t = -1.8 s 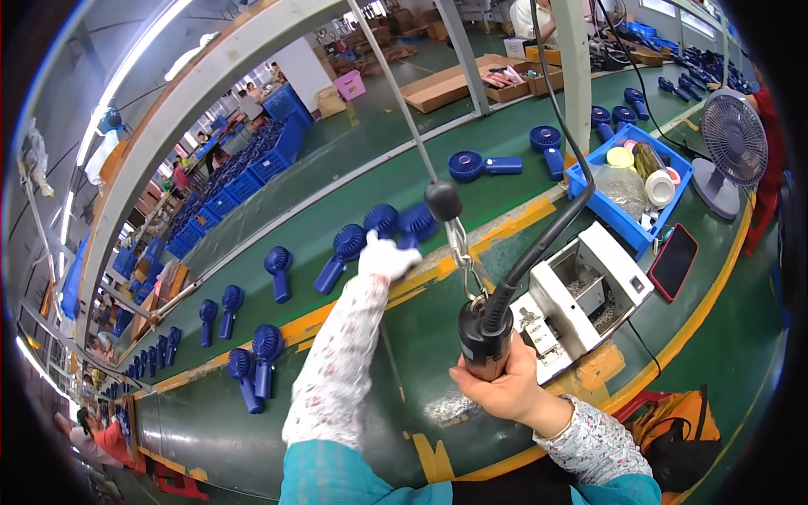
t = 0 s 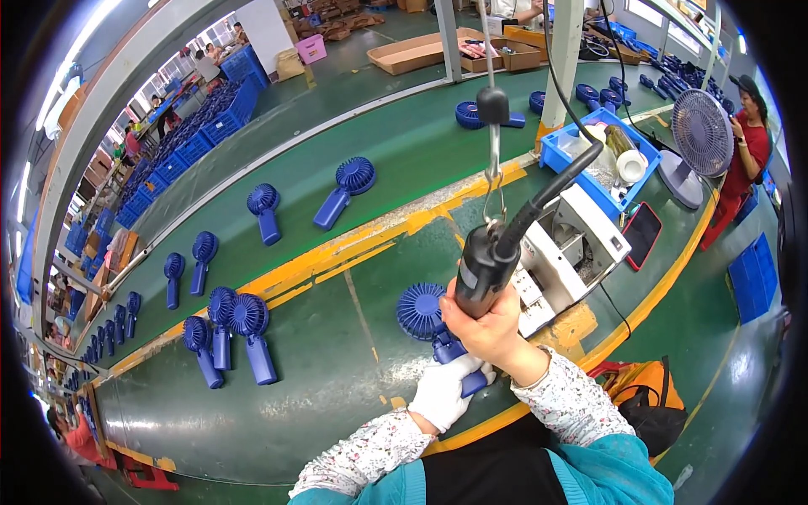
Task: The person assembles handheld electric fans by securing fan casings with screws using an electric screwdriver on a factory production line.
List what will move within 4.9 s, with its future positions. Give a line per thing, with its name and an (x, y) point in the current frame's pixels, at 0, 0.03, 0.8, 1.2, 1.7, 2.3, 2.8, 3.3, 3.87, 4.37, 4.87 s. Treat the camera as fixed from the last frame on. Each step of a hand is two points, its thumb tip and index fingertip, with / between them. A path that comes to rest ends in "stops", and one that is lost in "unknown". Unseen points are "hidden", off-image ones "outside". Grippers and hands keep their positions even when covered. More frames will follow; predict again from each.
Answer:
black electric screwdriver: (484, 273) (485, 276) (511, 269) (475, 278) (480, 296) (540, 262) (521, 261) (461, 286) (521, 245) (468, 280) (514, 283)
blue handheld fan: (436, 332) (437, 331) (437, 334) (431, 341) (448, 152) stops
blue handheld fan: (346, 189) (346, 189) (346, 189) (346, 189) (375, 169) (408, 240) (426, 332) (422, 343) (424, 342) (428, 341) (421, 250)
left hand: (485, 375)/(486, 362) (485, 376)/(486, 363) (492, 381)/(493, 368) (488, 390)/(490, 376) (405, 208)/(398, 193) (401, 281)/(409, 267) (470, 360)/(467, 351) (471, 378)/(475, 364) (465, 362)/(469, 349) (483, 391)/(483, 373) (429, 277)/(424, 266)
right hand: (439, 304)/(457, 272) (441, 307)/(455, 270) (460, 296)/(486, 248) (432, 306)/(450, 280) (442, 332)/(458, 279) (474, 279)/(519, 234) (464, 289)/(493, 243) (420, 324)/(437, 283) (463, 271)/(490, 249) (415, 311)/(441, 288) (448, 314)/(463, 301)

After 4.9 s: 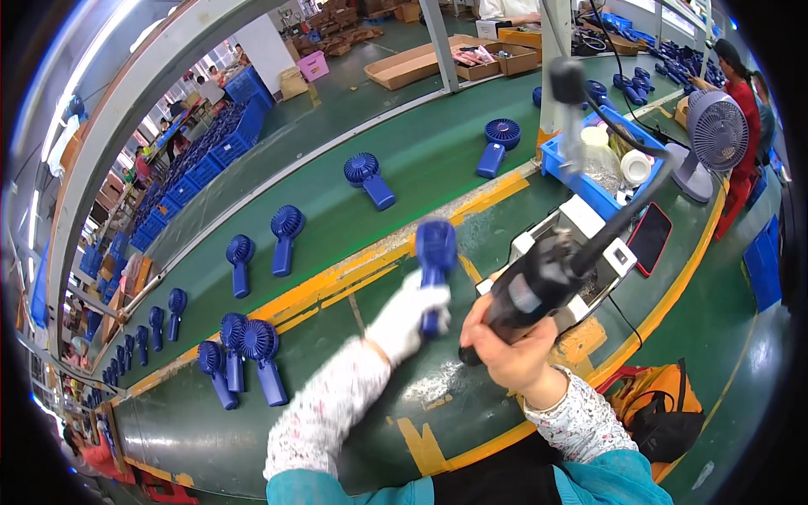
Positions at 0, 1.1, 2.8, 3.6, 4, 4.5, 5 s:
black electric screwdriver: (528, 293) (525, 257) (503, 298) (502, 315) (443, 336) (530, 279) (530, 310)
blue handheld fan: (434, 268) (456, 135) stops
blue handheld fan: (367, 179) (413, 366) (416, 377) (365, 303) (369, 202) stops
blue handheld fan: (285, 236) (285, 236) (285, 236) (285, 236) (346, 201) (346, 362) (368, 394)
left hand: (444, 290)/(439, 279) (441, 384)/(446, 359) (488, 404)/(490, 391) (411, 310)/(409, 285) (354, 232)/(348, 210) (402, 377)/(409, 350) (450, 403)/(448, 387)
right hand: (464, 328)/(479, 314) (471, 289)/(511, 245) (442, 332)/(467, 281) (429, 355)/(448, 321) (400, 377)/(416, 322) (459, 307)/(504, 274) (466, 318)/(490, 287)

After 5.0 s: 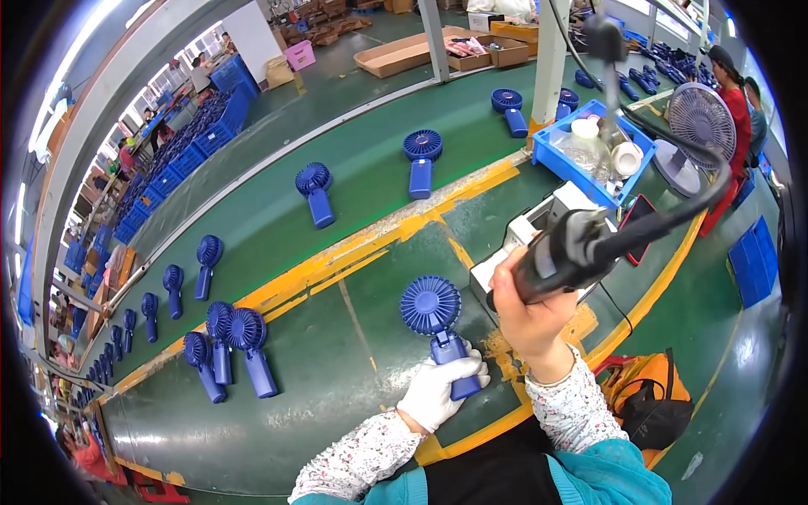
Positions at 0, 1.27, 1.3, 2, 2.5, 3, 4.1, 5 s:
black electric screwdriver: (557, 259) (489, 277) (482, 281) (530, 241) (477, 282) (505, 304) (505, 266) (435, 327)
blue handheld fan: (439, 328) (427, 342) (427, 344) (432, 342) (431, 341) (408, 302) (448, 147) (448, 147)
blue handheld fan: (316, 192) (316, 192) (316, 192) (316, 192) (316, 192) (316, 192) (377, 348) (387, 380)
left hand: (475, 362)/(471, 349) (478, 372)/(474, 362) (481, 376)/(477, 365) (471, 363)/(473, 354) (483, 387)/(485, 375) (439, 334)/(439, 316) (398, 375)/(412, 340) (454, 398)/(454, 387)
right hand: (501, 270)/(524, 239) (442, 306)/(466, 279) (436, 309)/(459, 281) (473, 269)/(505, 241) (431, 312)/(444, 292) (473, 356)/(476, 269) (481, 312)/(498, 249) (444, 371)/(420, 316)

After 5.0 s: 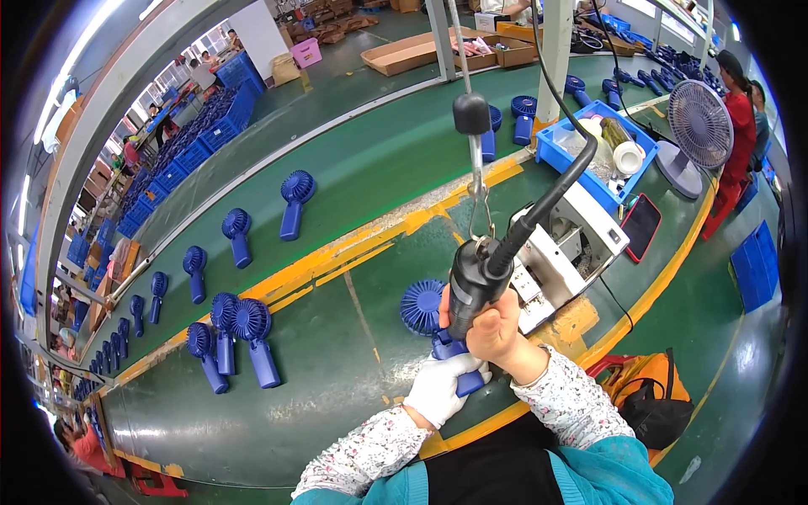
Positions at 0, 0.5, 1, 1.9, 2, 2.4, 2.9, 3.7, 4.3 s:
black electric screwdriver: (475, 285) (528, 242) (474, 281) (456, 264) (441, 269) (437, 257) (513, 246) (501, 248) (508, 265)
blue handheld fan: (438, 331) (439, 329) (442, 330) (375, 171) stops
blue handheld fan: (295, 202) (295, 202) (295, 202) (321, 183) (330, 182) (296, 222) (390, 352) (421, 344) (417, 344)
left hand: (482, 367)/(482, 356) (470, 355)/(474, 339) (485, 375)/(488, 358) (346, 198)/(331, 180) (341, 206)/(329, 184) (337, 236)/(339, 228) (447, 368)/(451, 352) (452, 370)/(457, 353) (463, 362)/(465, 358)
right hand: (489, 322)/(457, 279) (524, 280)/(505, 233) (484, 314)/(452, 274) (415, 293)/(430, 247) (402, 298)/(416, 255) (404, 276)/(421, 249) (490, 249)/(494, 212) (465, 276)/(470, 232) (457, 297)/(473, 251)

